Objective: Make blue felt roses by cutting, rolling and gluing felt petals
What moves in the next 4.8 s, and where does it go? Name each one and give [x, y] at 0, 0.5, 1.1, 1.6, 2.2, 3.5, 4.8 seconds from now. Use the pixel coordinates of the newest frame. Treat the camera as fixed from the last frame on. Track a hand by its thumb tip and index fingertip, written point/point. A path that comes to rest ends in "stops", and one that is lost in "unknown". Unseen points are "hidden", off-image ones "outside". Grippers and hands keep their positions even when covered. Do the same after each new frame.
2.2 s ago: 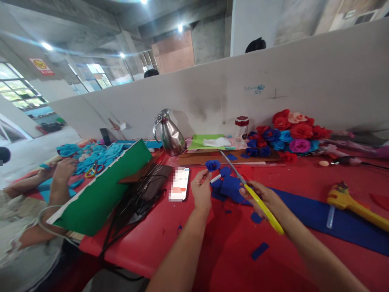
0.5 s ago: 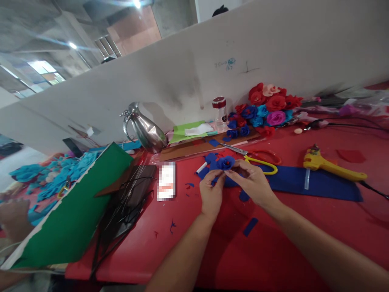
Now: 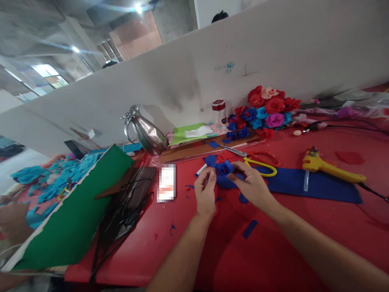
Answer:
left hand: [215, 171]/[218, 174] [222, 174]/[226, 184] [220, 174]/[226, 186] [215, 171]/[217, 175] [209, 168]/[213, 173] [227, 174]/[227, 174] [227, 174]/[224, 176]
right hand: [226, 174]/[224, 172] [229, 175]/[226, 171] [228, 174]/[225, 171] [225, 179]/[221, 174] [222, 182]/[220, 178] [232, 163]/[234, 171] [232, 172]/[229, 169]

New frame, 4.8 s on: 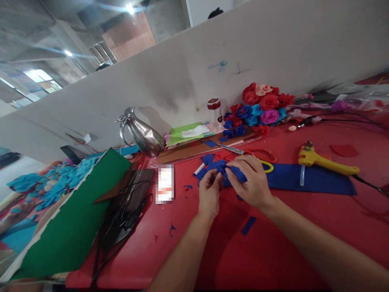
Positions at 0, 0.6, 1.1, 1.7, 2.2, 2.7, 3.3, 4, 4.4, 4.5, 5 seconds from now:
blue felt rose: [220, 167] [220, 170] [241, 187] [239, 186] [233, 180] [222, 167] [211, 162] [192, 158] [180, 156] [179, 157] [191, 156]
left hand: [224, 172]/[221, 174] [222, 174]/[222, 176] [238, 188]/[239, 193] [238, 190]/[237, 195] [231, 185]/[230, 190] [223, 174]/[222, 179] [219, 170]/[216, 169] [197, 165]/[194, 167] [186, 163]/[182, 163] [186, 163]/[182, 164] [196, 165]/[192, 166]
right hand: [229, 170]/[225, 168] [227, 176]/[225, 180] [235, 172]/[233, 183] [236, 175]/[240, 181] [237, 157]/[237, 174] [239, 152]/[241, 164] [235, 165]/[235, 171] [231, 186]/[224, 177] [230, 179]/[228, 182] [232, 175]/[229, 176] [215, 194]/[210, 190]

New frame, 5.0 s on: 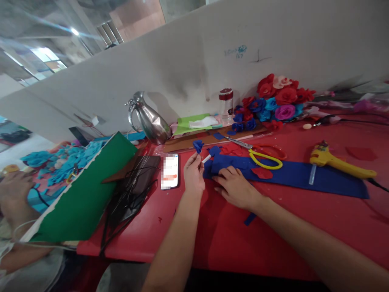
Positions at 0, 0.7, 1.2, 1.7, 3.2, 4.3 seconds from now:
blue felt rose: [198, 146] [210, 148] [212, 152] [211, 151] [215, 153] [216, 153]
yellow hot glue gun: [334, 161] [333, 161] [338, 141] [254, 155] [248, 163] [251, 162]
left hand: [203, 155]/[199, 155] [212, 156]/[208, 155] [218, 159]/[215, 158] [215, 159]/[212, 158] [221, 161]/[217, 162] [223, 162]/[218, 163]
right hand: [219, 185]/[214, 181] [338, 163]/[336, 158] [343, 152]/[345, 140] [242, 165]/[245, 167] [238, 170]/[236, 169] [238, 168]/[238, 168]

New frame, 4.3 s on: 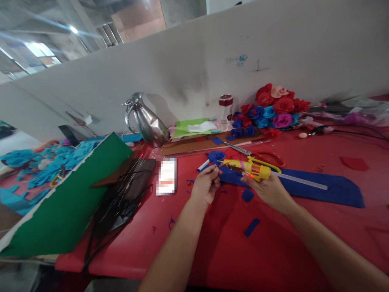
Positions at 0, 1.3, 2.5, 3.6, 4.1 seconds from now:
blue felt rose: [216, 158] [195, 152] [233, 163] [236, 164] [237, 165]
yellow hot glue gun: [252, 170] [315, 174] stops
left hand: [223, 168]/[218, 169] [201, 160]/[198, 162] [234, 175]/[230, 173] [238, 178]/[234, 177] [239, 177]/[236, 179]
right hand: [239, 175]/[238, 175] [218, 185]/[216, 186] [234, 170]/[237, 173] [235, 170]/[241, 175] [237, 170]/[245, 171]

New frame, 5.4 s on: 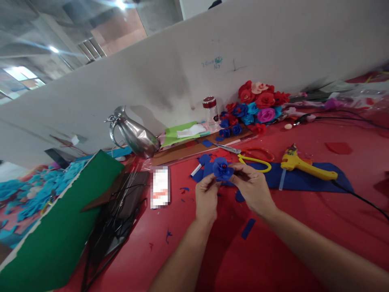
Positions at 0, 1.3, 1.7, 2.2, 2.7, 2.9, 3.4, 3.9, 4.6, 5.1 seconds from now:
blue felt rose: [222, 170] [222, 169] [222, 170] [221, 170] [217, 171] [215, 168] [216, 171] [215, 170] [217, 176] [215, 174]
left hand: [224, 179]/[225, 174] [226, 178]/[225, 178] [225, 177]/[223, 179] [222, 178]/[221, 181] [224, 177]/[222, 177] [222, 177]/[221, 179] [223, 177]/[222, 179] [223, 177]/[220, 177] stops
right hand: [224, 175]/[227, 173] [231, 171]/[234, 171] [225, 178]/[224, 174] [221, 179]/[221, 177] [226, 176]/[223, 176] [225, 176]/[223, 177] [224, 177]/[223, 180] [225, 177]/[225, 181] [225, 184]/[223, 180] [222, 181]/[220, 177]

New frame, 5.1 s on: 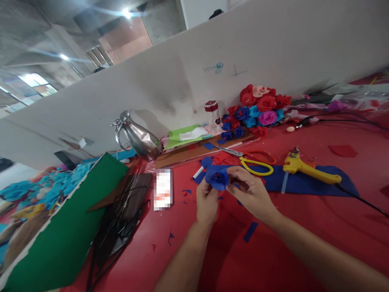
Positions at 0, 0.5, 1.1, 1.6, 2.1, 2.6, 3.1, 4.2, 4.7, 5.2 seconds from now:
blue felt rose: [217, 177] [219, 176] [222, 170] [215, 172] [224, 178] [221, 176] [221, 173] [223, 174] [222, 173] [225, 174]
right hand: [224, 183]/[221, 179] [222, 184]/[222, 181] [224, 179]/[226, 179] [224, 181]/[225, 181] [232, 172]/[234, 181] [229, 175]/[230, 181] [230, 173]/[232, 177] [235, 171]/[231, 172] [224, 179]/[226, 175] [227, 180]/[230, 178]

